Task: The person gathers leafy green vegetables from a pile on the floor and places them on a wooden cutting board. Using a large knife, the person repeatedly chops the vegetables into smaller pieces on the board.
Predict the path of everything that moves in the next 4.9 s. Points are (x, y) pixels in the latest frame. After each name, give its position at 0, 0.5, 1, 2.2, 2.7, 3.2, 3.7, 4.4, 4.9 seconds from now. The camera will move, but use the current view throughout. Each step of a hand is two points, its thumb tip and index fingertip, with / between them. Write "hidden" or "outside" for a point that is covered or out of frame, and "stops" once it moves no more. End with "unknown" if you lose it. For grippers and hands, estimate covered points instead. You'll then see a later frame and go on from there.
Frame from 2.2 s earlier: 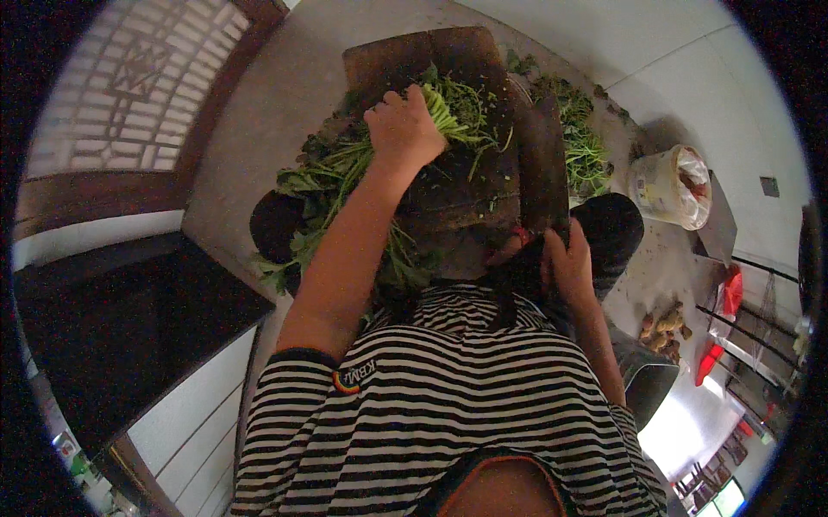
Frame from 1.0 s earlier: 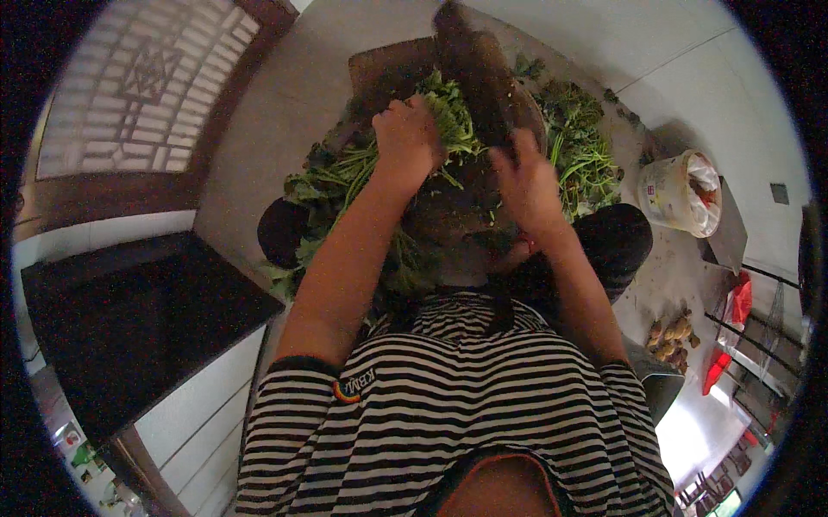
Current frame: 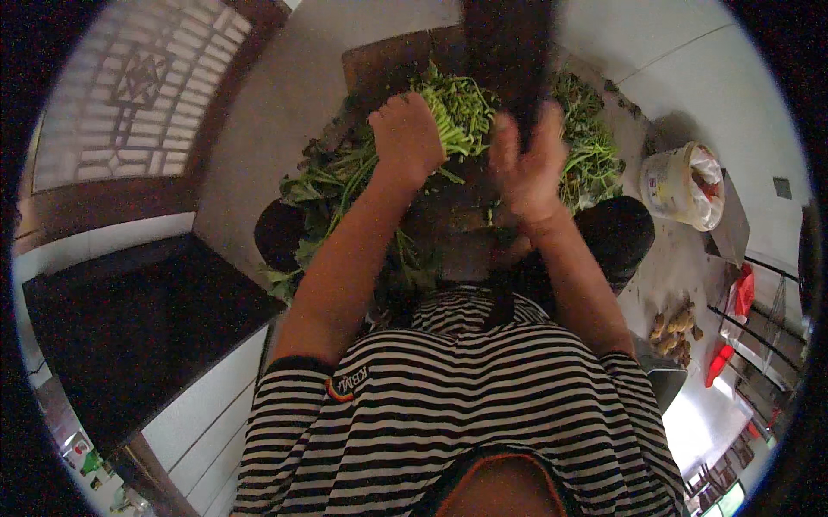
large dark cleaver: (510, 49) (417, 62) (437, 46) (497, 77) (478, 43) (514, 49) (432, 92) (570, 73) (493, 87)
left hand: (424, 131)/(409, 110) (420, 131)/(407, 111) (420, 130)/(408, 108) (430, 139)/(412, 101) (428, 142)/(417, 108) (435, 146)/(423, 110) (423, 156)/(395, 95) (426, 154)/(400, 116) (431, 149)/(396, 108)
right hand: (485, 119)/(503, 105) (455, 116)/(477, 105) (461, 105)/(481, 96) (529, 163)/(540, 149) (493, 96)/(506, 82) (500, 108)/(517, 97) (472, 162)/(486, 153) (515, 166)/(539, 145) (490, 164)/(511, 148)

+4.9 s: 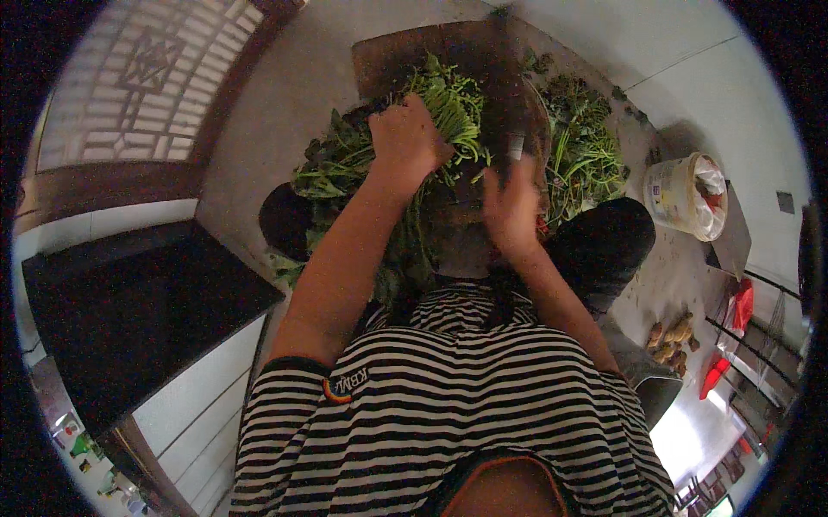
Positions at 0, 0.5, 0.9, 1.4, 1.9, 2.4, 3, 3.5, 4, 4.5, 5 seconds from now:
large dark cleaver: (507, 88) (492, 81) (486, 77) (522, 74) (591, 70) (444, 73) (534, 186) (542, 73) (471, 47) (539, 32) (443, 68)
bunch of leafy green stems: (388, 150) (387, 152) (383, 150) (385, 150) (388, 146) (384, 148) (382, 156) (381, 150) (381, 147) (382, 145) (383, 134)
left hand: (442, 146)/(409, 103) (440, 146)/(404, 103) (436, 146)/(401, 102) (436, 145)/(402, 104) (440, 144)/(404, 104) (438, 145)/(403, 104) (432, 140)/(394, 98) (431, 154)/(414, 107) (423, 152)/(412, 105) (425, 148)/(416, 101) (429, 140)/(409, 83)
right hand: (500, 164)/(521, 149) (495, 150)/(512, 132) (486, 153)/(505, 136) (499, 145)/(524, 121) (506, 138)/(533, 112) (474, 138)/(493, 121) (544, 275)/(546, 261) (559, 189)/(568, 169) (484, 118)/(502, 95) (505, 88)/(530, 77) (473, 139)/(487, 123)

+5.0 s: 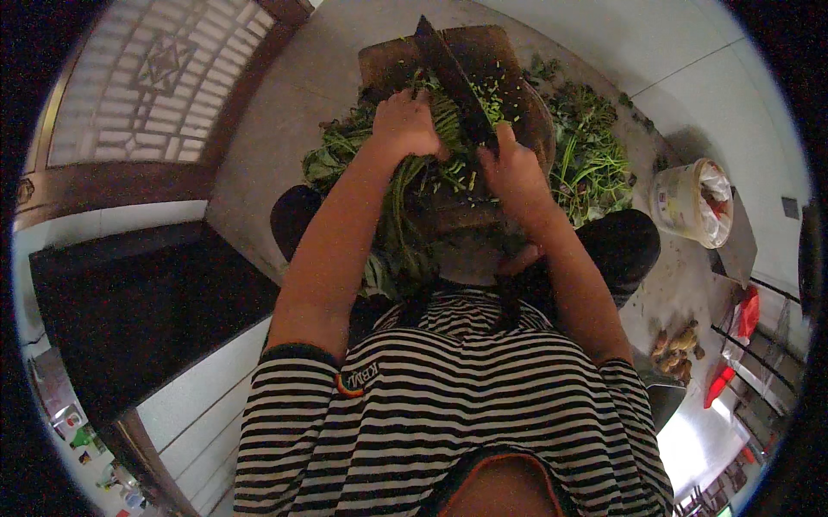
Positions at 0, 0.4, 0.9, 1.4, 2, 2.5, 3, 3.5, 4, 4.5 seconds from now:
large dark cleaver: (454, 80) (571, 21) (481, 46) (436, 69) (567, 37) (511, 40) (437, 69) (474, 65) (550, 57) (455, 86)
left hand: (438, 151)/(419, 94) (437, 153)/(430, 103) (438, 151)/(433, 106) (434, 154)/(431, 109) (438, 149)/(429, 109) (439, 150)/(431, 113) (440, 152)/(430, 110) (441, 147)/(429, 112) (442, 147)/(429, 115) (433, 152)/(414, 99)
right hand: (483, 151)/(497, 135) (539, 66)/(561, 58) (485, 112)/(502, 100) (478, 116)/(491, 97) (525, 93)/(546, 81) (495, 107)/(516, 95) (472, 113)/(486, 90) (494, 132)/(511, 113) (525, 119)/(546, 104) (482, 160)/(497, 143)

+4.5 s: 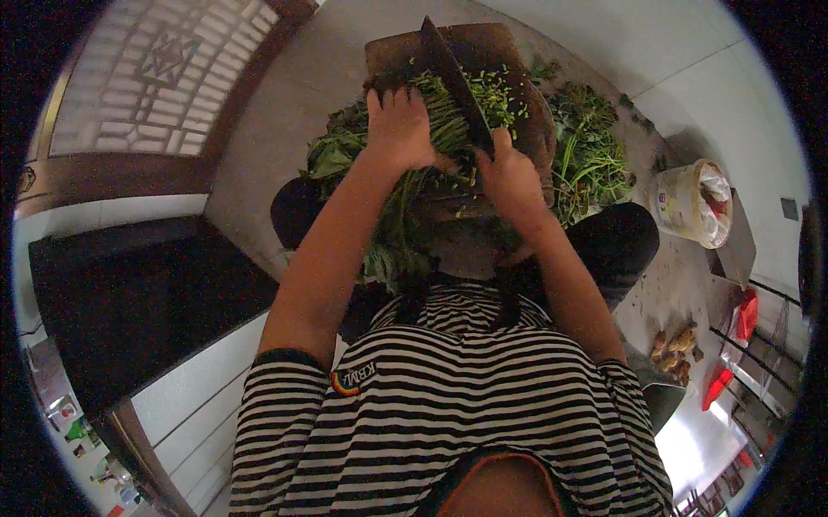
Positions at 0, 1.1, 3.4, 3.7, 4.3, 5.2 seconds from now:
large dark cleaver: (455, 81) (455, 41) (430, 64) (442, 71) (460, 50) (552, 43)
left hand: (434, 145)/(415, 93) (426, 141)/(418, 107) (428, 134)/(422, 101) (436, 132)/(420, 96) (436, 132)/(420, 104) (443, 130)/(416, 90)
right hand: (482, 153)/(496, 137) (480, 93)/(495, 75) (472, 107)/(483, 92) (491, 127)/(504, 111) (487, 114)/(502, 99) (536, 102)/(560, 86)

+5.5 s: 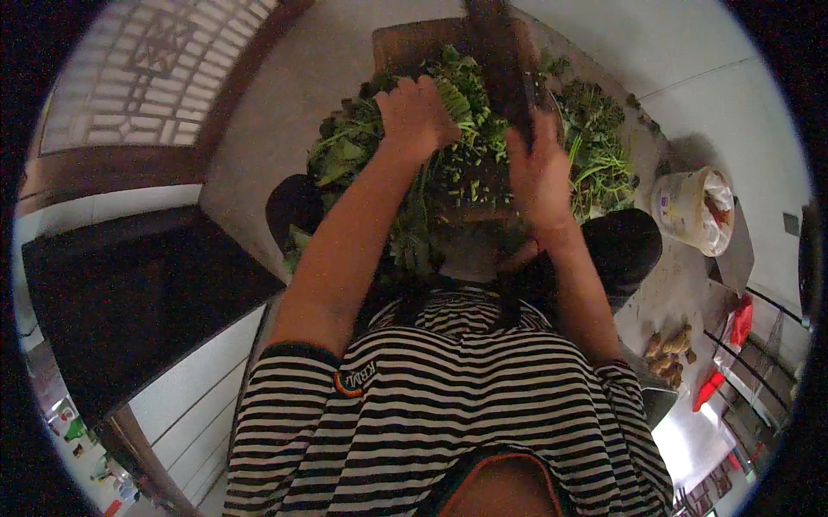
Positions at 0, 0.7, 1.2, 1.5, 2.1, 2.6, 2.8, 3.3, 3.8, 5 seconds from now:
large dark cleaver: (499, 62) (483, 61) (492, 44) (448, 51) (472, 33) (492, 21) (420, 51) (429, 29) (450, 30) (497, 44)
left hand: (445, 126)/(418, 84) (452, 127)/(422, 80) (433, 146)/(412, 102) (427, 134)/(416, 97) (421, 136)/(420, 95) (425, 141)/(422, 96) (423, 140)/(422, 96) (422, 136)/(418, 97) (423, 137)/(421, 94) (435, 130)/(417, 99)
right hand: (512, 134)/(527, 115) (497, 138)/(514, 130) (509, 108)/(530, 86) (492, 110)/(509, 93) (490, 77)/(507, 58) (481, 55)/(505, 31) (462, 97)/(476, 85) (468, 84)/(484, 65) (466, 72)/(486, 61) (511, 98)/(528, 77)

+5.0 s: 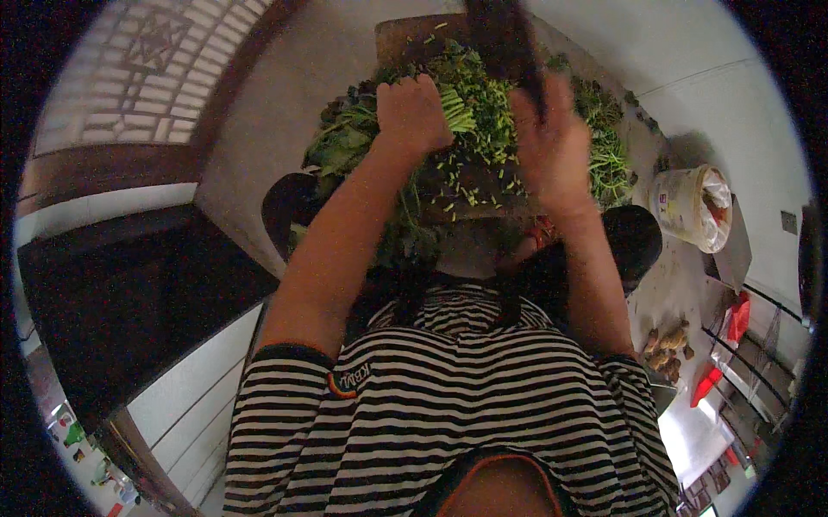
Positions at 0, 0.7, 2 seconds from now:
large dark cleaver: (505, 41) (456, 72) (452, 71)
right hand: (517, 96)/(534, 75) (493, 136)/(505, 127) (471, 139)/(487, 124)

